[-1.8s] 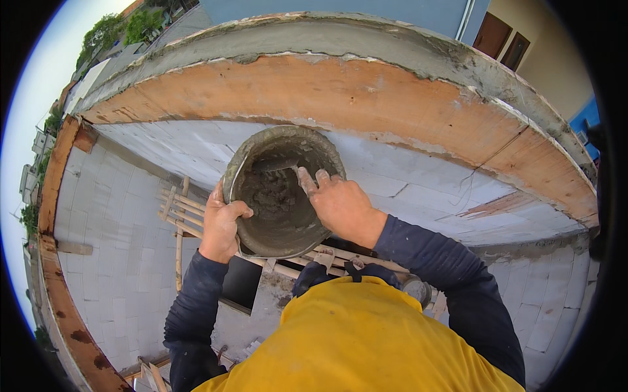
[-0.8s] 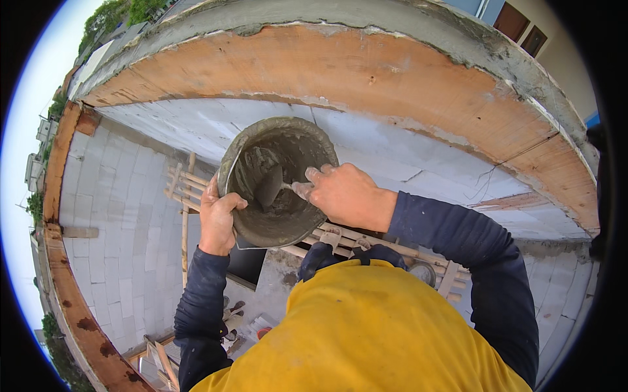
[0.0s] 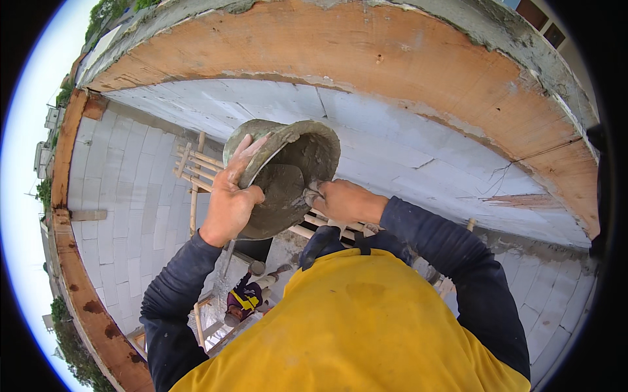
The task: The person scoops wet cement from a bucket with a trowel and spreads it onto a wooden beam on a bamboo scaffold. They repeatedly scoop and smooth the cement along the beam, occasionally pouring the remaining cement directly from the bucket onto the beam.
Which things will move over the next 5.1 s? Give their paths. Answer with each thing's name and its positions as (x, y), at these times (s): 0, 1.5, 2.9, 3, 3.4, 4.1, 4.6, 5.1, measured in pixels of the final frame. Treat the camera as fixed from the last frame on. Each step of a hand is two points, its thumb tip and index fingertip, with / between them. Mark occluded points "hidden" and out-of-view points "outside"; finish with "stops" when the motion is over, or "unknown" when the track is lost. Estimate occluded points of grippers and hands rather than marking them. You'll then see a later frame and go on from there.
cement-coated bucket with wire handle: (281, 178) (266, 186) (272, 162) (269, 164) (273, 173) (247, 207) (248, 233) (260, 198)
metal trowel with wooden handle: (285, 186) hidden (269, 133) (274, 142) (266, 191) hidden hidden (379, 182)
left hand: (255, 197)/(265, 145) (226, 221)/(218, 203) (239, 193)/(226, 157) (246, 195)/(229, 150) (244, 209)/(228, 160) (231, 236)/(233, 227) (242, 256)/(240, 255) (258, 217)/(255, 218)

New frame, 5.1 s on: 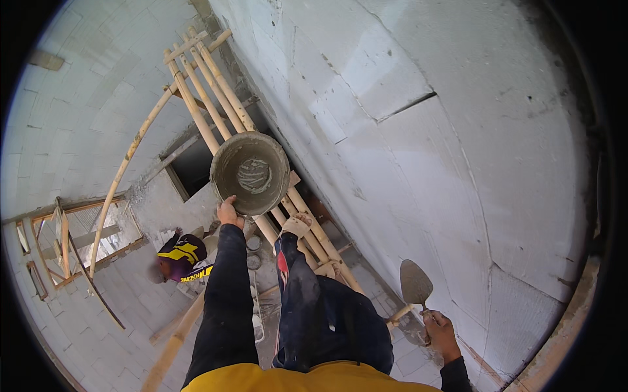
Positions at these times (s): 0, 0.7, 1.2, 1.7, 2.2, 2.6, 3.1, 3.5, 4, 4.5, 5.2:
metal trowel with wooden handle: (417, 286) (407, 308) (362, 378) (302, 326) (317, 324) (337, 338) outside hidden hidden hidden hidden
cement-coated bucket with wire handle: hidden hidden (339, 308) (339, 308) (340, 306) (352, 320) outside hidden hidden hidden hidden
left hand: (233, 197)/(229, 193) (293, 211)/(279, 203) (414, 288)/(423, 270) (362, 241)/(365, 232) (340, 220)/(336, 209) (351, 222)/(347, 206) (402, 320)/(402, 304) outside outside unknown
right hand: (426, 317)/(421, 319) (408, 332)/(403, 335) (353, 367)/(348, 366) (306, 310)/(297, 308) (322, 311)/(320, 306) (342, 325)/(339, 324) outside unknown

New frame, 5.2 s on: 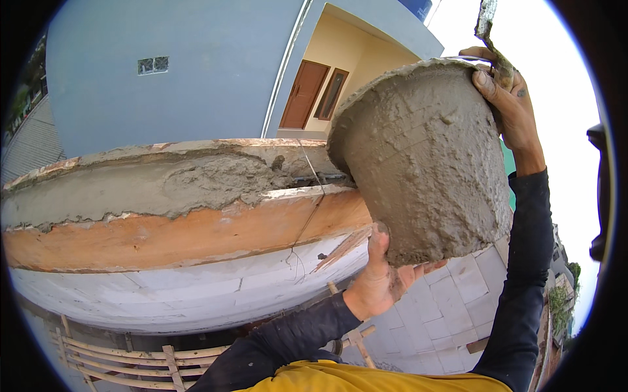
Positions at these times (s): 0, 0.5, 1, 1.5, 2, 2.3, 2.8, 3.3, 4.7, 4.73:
metal trowel with wooden handle: (487, 20) (468, 8) outside outside outside (487, 5) (484, 38) (470, 47) (472, 28) (489, 29)
cement-coated bucket with wire handle: (424, 162) (412, 146) (408, 135) (399, 120) (406, 120) (425, 138) (436, 136) (433, 134) stops
left hand: (372, 225)/(421, 209) (363, 218)/(408, 198) (356, 211)/(405, 187) (344, 204)/(392, 181) (356, 202)/(404, 183) (390, 206)/(422, 193) (418, 187)/(445, 182) (428, 179)/(443, 173) (444, 172)/(436, 168) (446, 172)/(433, 169)
right hand: (473, 80)/(464, 55) (462, 54)/(449, 35) (461, 31)/(448, 15) (441, 11)/(433, 1) (452, 13)/(446, 7) (466, 40)/(459, 33) (471, 55)/(463, 43) (469, 55)/(459, 47) (474, 66)/(464, 65) (476, 69)/(465, 67)

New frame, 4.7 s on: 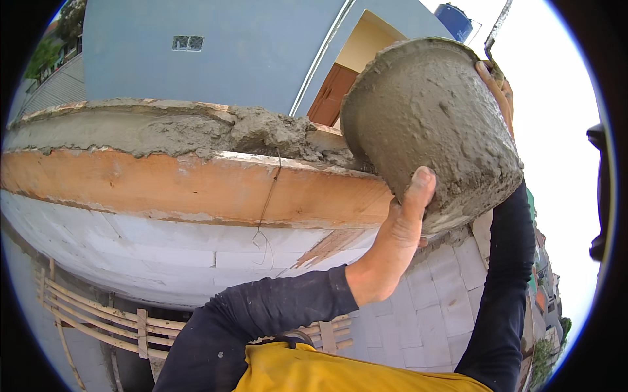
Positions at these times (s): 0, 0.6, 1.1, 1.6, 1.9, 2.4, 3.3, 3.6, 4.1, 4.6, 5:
metal trowel with wooden handle: (498, 24) (516, 50) (504, 50) (574, 217) (487, 338) (406, 345) (301, 296) (273, 307) (210, 305) (125, 305) (125, 297)
cement-coated bucket with wire handle: (432, 132) (446, 141) (451, 144) (464, 217) (442, 265) (384, 285) (260, 317) (233, 322) (175, 317) (125, 319) (116, 321)
left hand: (418, 159)/(422, 170) (440, 159)/(441, 174) (448, 160)/(446, 182) (429, 232)/(416, 216) (437, 199)/(423, 211) (359, 268)/(368, 257) (229, 316)/(216, 317) (224, 331)/(218, 334) (174, 337)/(165, 332) (129, 346)/(107, 329) (121, 346)/(96, 316)
right hand: (481, 65)/(474, 68) (488, 85)/(483, 93) (488, 91)/(487, 94) (533, 199)/(534, 180) (480, 285)/(501, 273) (404, 326)/(419, 311) (285, 321)/(287, 320) (255, 328)/(256, 330) (222, 323)/(230, 324) (151, 310)/(138, 296) (144, 304)/(143, 294)

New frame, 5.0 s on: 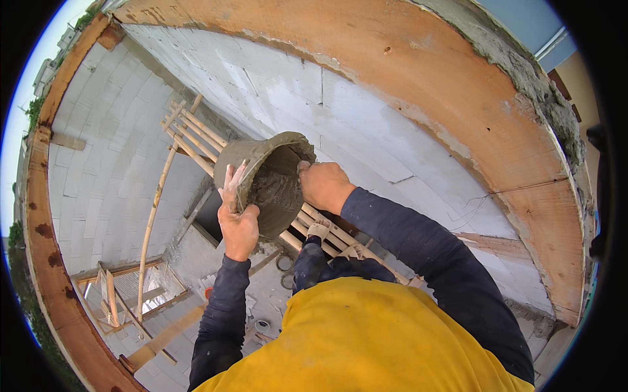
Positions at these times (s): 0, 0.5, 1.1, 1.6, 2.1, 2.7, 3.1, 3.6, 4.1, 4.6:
metal trowel with wooden handle: (287, 163) (290, 203) (506, 158) (563, 104) hidden (567, 135) (584, 188) (579, 200) (595, 193) hidden
cement-coated bucket with wire handle: (266, 184) (296, 188) (319, 191) (310, 175) (302, 163) (302, 170) (308, 171) (318, 176) (317, 173) (311, 175)
left hand: (252, 210)/(244, 169) (257, 204)/(259, 176) (263, 202)/(267, 175) (258, 187)/(260, 170) (253, 172)/(254, 160) (257, 179)/(253, 169) (266, 178)/(269, 169) (274, 183)/(278, 169) (272, 179)/(276, 171) (266, 181)/(269, 166)
right hand: (306, 180)/(311, 169) (312, 224)/(317, 214) (555, 230)/(523, 195) (588, 186)/(593, 193) unknown

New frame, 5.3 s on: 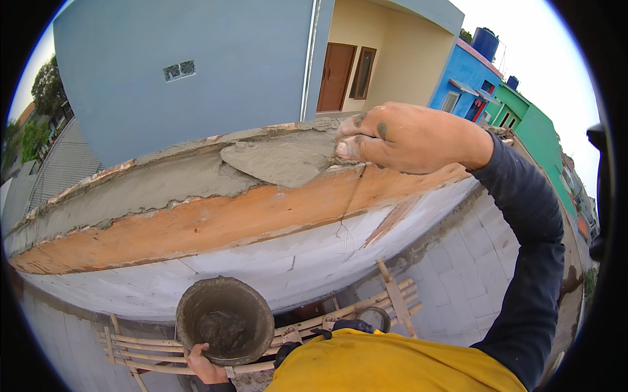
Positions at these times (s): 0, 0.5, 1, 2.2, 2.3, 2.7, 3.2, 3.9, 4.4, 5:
metal trowel with wooden handle: (280, 160) (332, 142) (321, 144) (346, 146) (374, 139) (391, 135) (401, 139) (334, 109) (350, 141) (213, 183)
cement-coated bucket with wire handle: (225, 320) (217, 327) (219, 320) (225, 321) (226, 321) (234, 320) (242, 318) (241, 322) (226, 329) (218, 327)
left hand: (203, 346)/(197, 342) (199, 353)/(191, 347) (200, 346)/(192, 340) (206, 347)/(197, 338) (207, 349)/(198, 341) (214, 346)/(213, 339) (222, 345)/(220, 339) (225, 353)/(212, 345) (208, 354)/(199, 347) (200, 352)/(193, 346)
right hand: (347, 151)/(369, 152) (389, 124)/(391, 111) (372, 128)/(387, 114) (409, 138)/(413, 128) (432, 130)/(435, 116) (443, 129)/(443, 116) (447, 133)/(448, 124) (390, 105)/(391, 90) (407, 133)/(435, 151) (263, 165)/(284, 141)

